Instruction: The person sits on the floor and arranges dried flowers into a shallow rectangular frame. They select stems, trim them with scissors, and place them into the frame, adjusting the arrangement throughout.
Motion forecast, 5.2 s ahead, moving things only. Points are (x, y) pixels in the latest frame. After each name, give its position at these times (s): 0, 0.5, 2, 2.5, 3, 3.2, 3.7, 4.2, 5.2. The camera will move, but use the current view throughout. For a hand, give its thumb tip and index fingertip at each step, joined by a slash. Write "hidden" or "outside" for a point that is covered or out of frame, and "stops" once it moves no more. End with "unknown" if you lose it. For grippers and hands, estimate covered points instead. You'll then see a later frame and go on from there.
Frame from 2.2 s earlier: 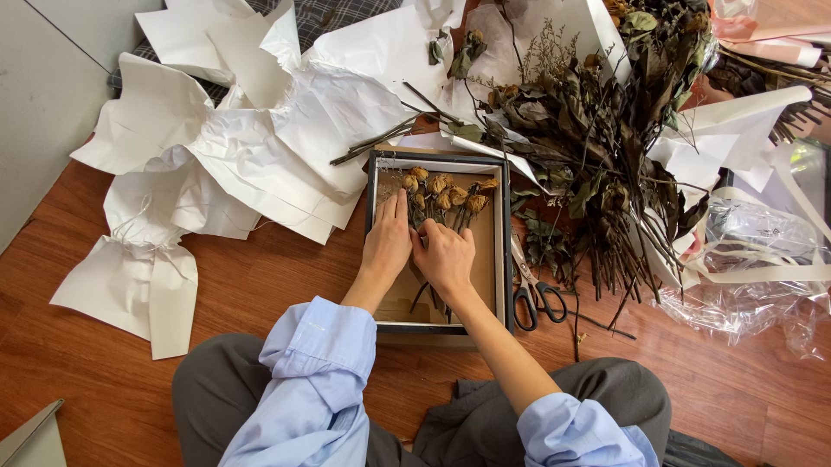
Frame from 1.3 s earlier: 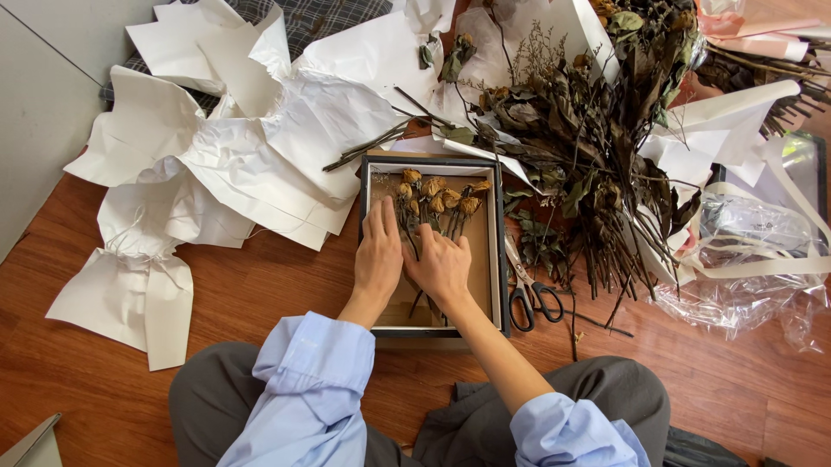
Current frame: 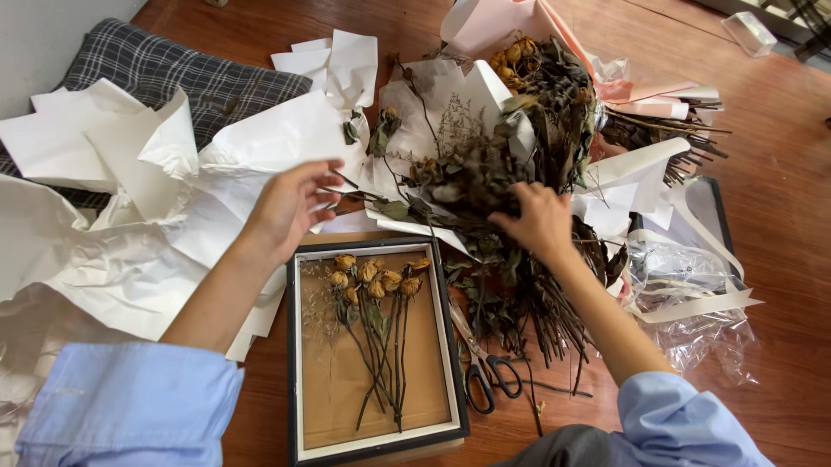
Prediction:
bunch of long-stemmed dried yellow roses: hidden hidden (424, 173) (409, 183) (387, 181) (382, 174) (418, 164) (412, 183) (386, 194)
dried leafy branch: hidden hidden hidden (563, 196) (575, 178) (596, 137) (590, 145) stops
left hand: (324, 167)/(345, 168) (360, 200)/(377, 201) (426, 142)/(438, 141) (404, 148)/(418, 143) (368, 121)/(382, 115) (351, 113)/(368, 106) (394, 126)/(409, 122) (398, 129)/(406, 130) (366, 143)/(378, 151)
right hand: (495, 216)/(512, 192) (500, 161)/(504, 152) (453, 167)/(454, 152) (502, 164)/(510, 166) (587, 76)/(582, 73) outside (445, 116)/(441, 99) (419, 160)/(412, 141) (490, 155)/(497, 156)

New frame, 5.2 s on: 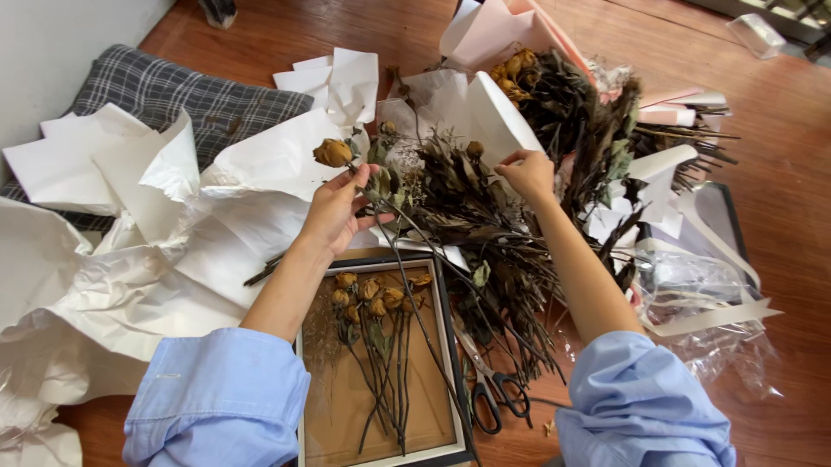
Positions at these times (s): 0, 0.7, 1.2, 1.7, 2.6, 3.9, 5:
bunch of long-stemmed dried yellow roses: (390, 221) (427, 207) (438, 187) (439, 172) (412, 182) (371, 208) (376, 207)
left hand: (366, 168)/(380, 175) (408, 157)/(417, 177) (425, 122)/(426, 141) (429, 94)/(439, 111) (400, 121)/(411, 127) (350, 154)/(363, 156) (359, 156)/(374, 162)
right hand: (497, 169)/(504, 169) (478, 171)/(491, 171) (531, 123)/(533, 109) unknown

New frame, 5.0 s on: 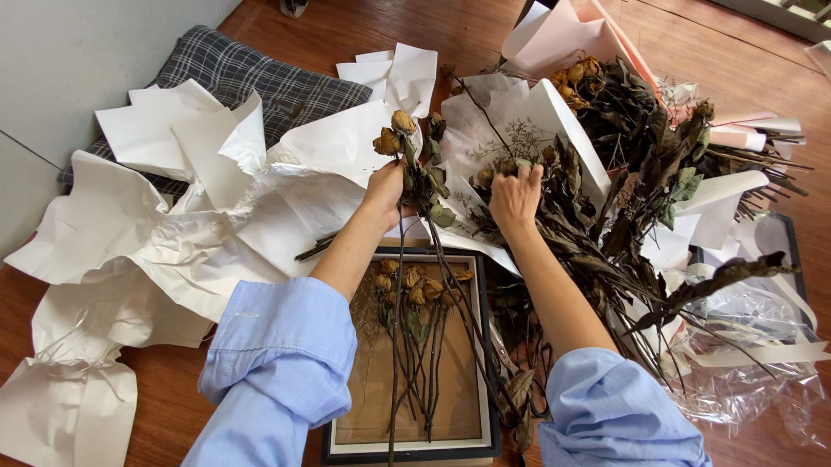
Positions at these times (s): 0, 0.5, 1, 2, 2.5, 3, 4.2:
bunch of long-stemmed dried yellow roses: (415, 208) (418, 200) (429, 182) (431, 192) (415, 192) (407, 197) (421, 187)
left hand: (405, 157)/(419, 164) (408, 139)/(420, 149) (421, 115)/(436, 122) (438, 141)/(447, 145) (419, 142)/(426, 146) (410, 149)/(419, 152) (425, 140)/(429, 141)
right hand: (507, 188)/(507, 195) (659, 42)/(658, 34) outside (520, 125)/(505, 115) (498, 217)/(497, 198) (521, 183)/(533, 172) (649, 11)/(645, 3)

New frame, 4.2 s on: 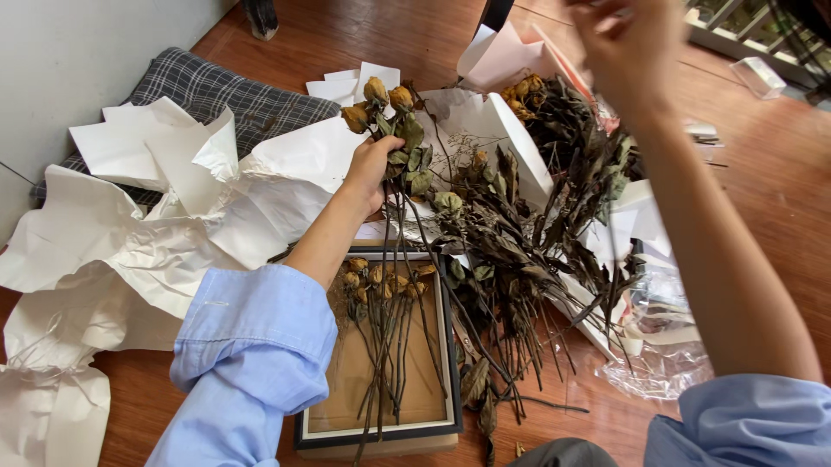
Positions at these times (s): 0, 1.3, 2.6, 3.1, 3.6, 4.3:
bunch of long-stemmed dried yellow roses: (396, 182) (387, 192) (412, 178) (452, 171) (396, 177) (389, 179)
dried leafy branch: hidden hidden hidden hidden (522, 208) (578, 210)
left hand: (399, 139)/(402, 140) (384, 140)/(394, 150) (419, 120)/(420, 128) (456, 128)/(460, 125) (402, 136)/(406, 133) (390, 137)/(394, 135)
right hand: (572, 23)/(569, 18) (496, 182)/(498, 174) unknown

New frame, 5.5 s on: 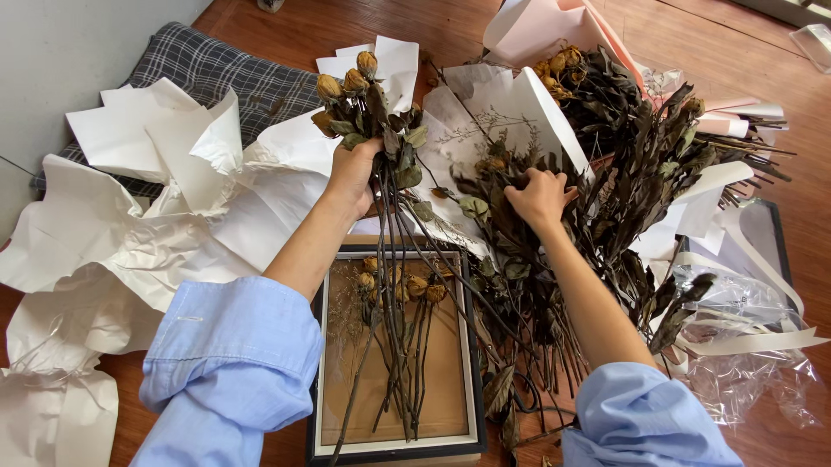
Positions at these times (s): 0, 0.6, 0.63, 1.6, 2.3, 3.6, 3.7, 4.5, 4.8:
bunch of long-stemmed dried yellow roses: (386, 179) (388, 176) (389, 178) (389, 178) (397, 176) (479, 179) (488, 171) (581, 173) (569, 181)
left hand: (387, 137)/(391, 134) (387, 132)/(393, 127) (388, 133)/(393, 126) (389, 136)/(394, 130) (398, 134)/(403, 131) (495, 139)/(491, 126) (507, 128)/(500, 116) (539, 116)/(523, 100) (579, 221)/(566, 231)
right hand: (509, 194)/(525, 185) (581, 167)/(581, 152) (579, 164)/(579, 151) (509, 195)/(529, 175) (562, 155)/(555, 154) (495, 188)/(506, 147) (504, 192)/(556, 128) (548, 232)/(543, 229) (532, 254)/(535, 249)

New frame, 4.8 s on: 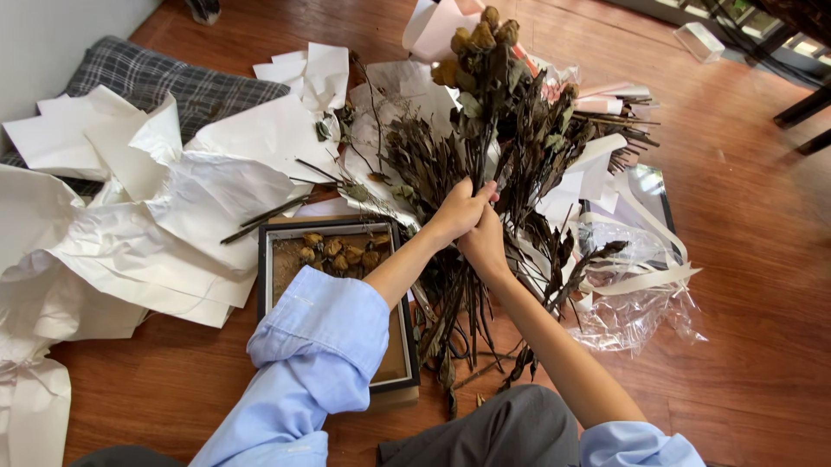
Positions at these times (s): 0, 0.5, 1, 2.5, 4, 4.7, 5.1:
bunch of long-stemmed dried yellow roses: (483, 149) (441, 152) (453, 160) (447, 199) (501, 276) (494, 300) (493, 303)
black-handled scissors: (448, 327) (448, 327) (448, 327) (448, 327) (508, 344) (495, 370) (497, 374)
left hand: (494, 181)/(489, 194) (451, 155)/(450, 172) (463, 170)/(465, 185) (442, 249)/(447, 264) (456, 325)/(444, 329) (448, 356)/(436, 358) (445, 356)/(433, 361)
right hand: (460, 214)/(463, 210) (512, 260)/(513, 238) (441, 281)/(442, 272) (504, 350)/(487, 328) (508, 354)/(531, 384) (499, 384)/(515, 410) (502, 385)/(520, 409)

